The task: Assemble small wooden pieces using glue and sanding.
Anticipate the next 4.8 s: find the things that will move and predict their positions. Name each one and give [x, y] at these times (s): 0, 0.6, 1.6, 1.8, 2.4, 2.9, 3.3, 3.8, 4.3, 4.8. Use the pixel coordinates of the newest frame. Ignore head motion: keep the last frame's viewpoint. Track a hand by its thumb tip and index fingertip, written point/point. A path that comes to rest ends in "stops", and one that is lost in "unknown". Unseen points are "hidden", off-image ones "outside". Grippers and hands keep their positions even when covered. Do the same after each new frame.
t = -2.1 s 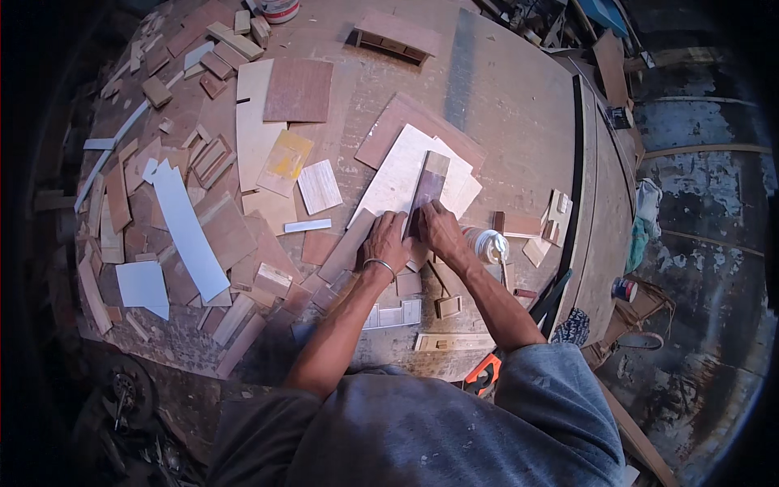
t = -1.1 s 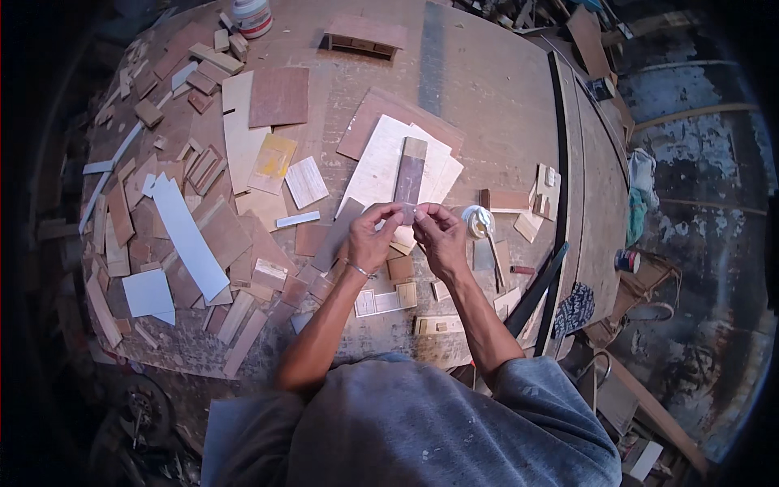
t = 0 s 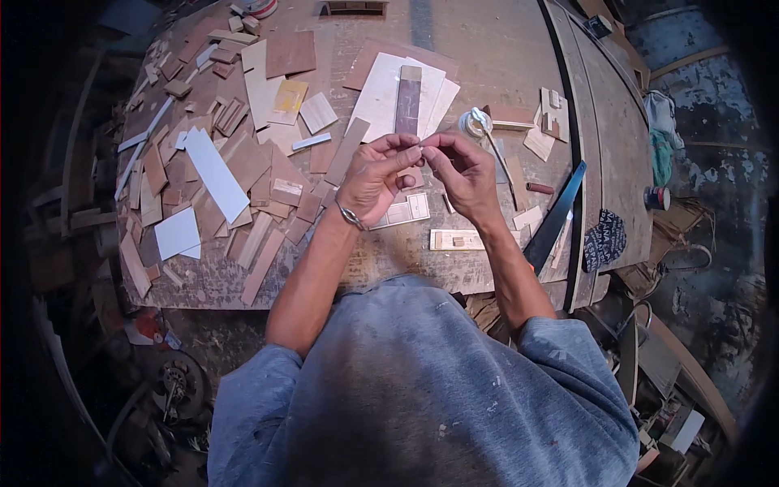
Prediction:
tiny wooden piece: [421, 147] [441, 214] [418, 208] [418, 206] [419, 206] [423, 202] [415, 204] [414, 209] [393, 212] [398, 212]
left hand: [411, 151]/[413, 142] [433, 216]/[430, 209] [383, 274]/[379, 270] [373, 286]/[370, 282] [365, 292]/[361, 287] [367, 291]/[363, 286] [366, 293]/[362, 288] [367, 291]/[363, 286] [351, 299]/[349, 293] [322, 288]/[321, 284]
right hand: [427, 153]/[421, 152] [447, 217]/[441, 211] [424, 209]/[423, 205] [421, 211]/[420, 205] [422, 210]/[422, 205] [427, 208]/[423, 203] [419, 209]/[417, 204] [416, 213]/[417, 211] [396, 214]/[398, 212] [399, 215]/[402, 213]

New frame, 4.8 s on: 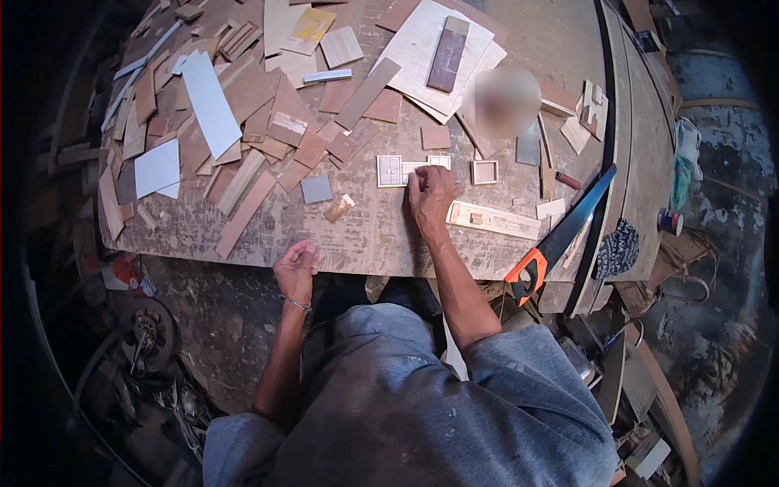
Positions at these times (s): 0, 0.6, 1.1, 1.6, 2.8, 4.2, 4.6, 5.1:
tiny wooden piece: [414, 173] [419, 173] [416, 172] [461, 237] hidden [445, 226] [457, 251] [465, 244]
left hand: [311, 247]/[310, 242] [307, 238]/[307, 233] [308, 243]/[307, 237] [345, 235]/[344, 233] [442, 219]/[457, 195] [411, 239]/[411, 234] [454, 253]/[459, 245] [459, 245]/[462, 240]
right hand: [414, 176]/[418, 174] [418, 179]/[420, 172] [417, 180]/[418, 171] [455, 244]/[456, 240] [527, 221]/[528, 203] [442, 229]/[444, 225] [464, 256]/[452, 254] [469, 248]/[461, 244]

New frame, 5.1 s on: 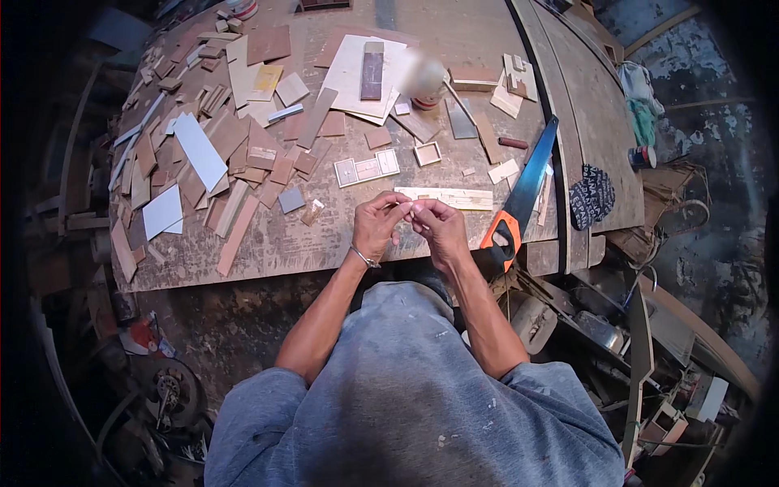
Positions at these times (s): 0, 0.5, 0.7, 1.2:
tiny wooden piece: [411, 205] [399, 225] [404, 189] [409, 203]
left hand: [406, 207]/[409, 203] [395, 228]/[397, 224] [376, 208]/[377, 206] [353, 208]/[354, 211]
right hand: [415, 206]/[408, 207] [402, 227]/[400, 228] [398, 191]/[396, 194] [405, 204]/[403, 203]

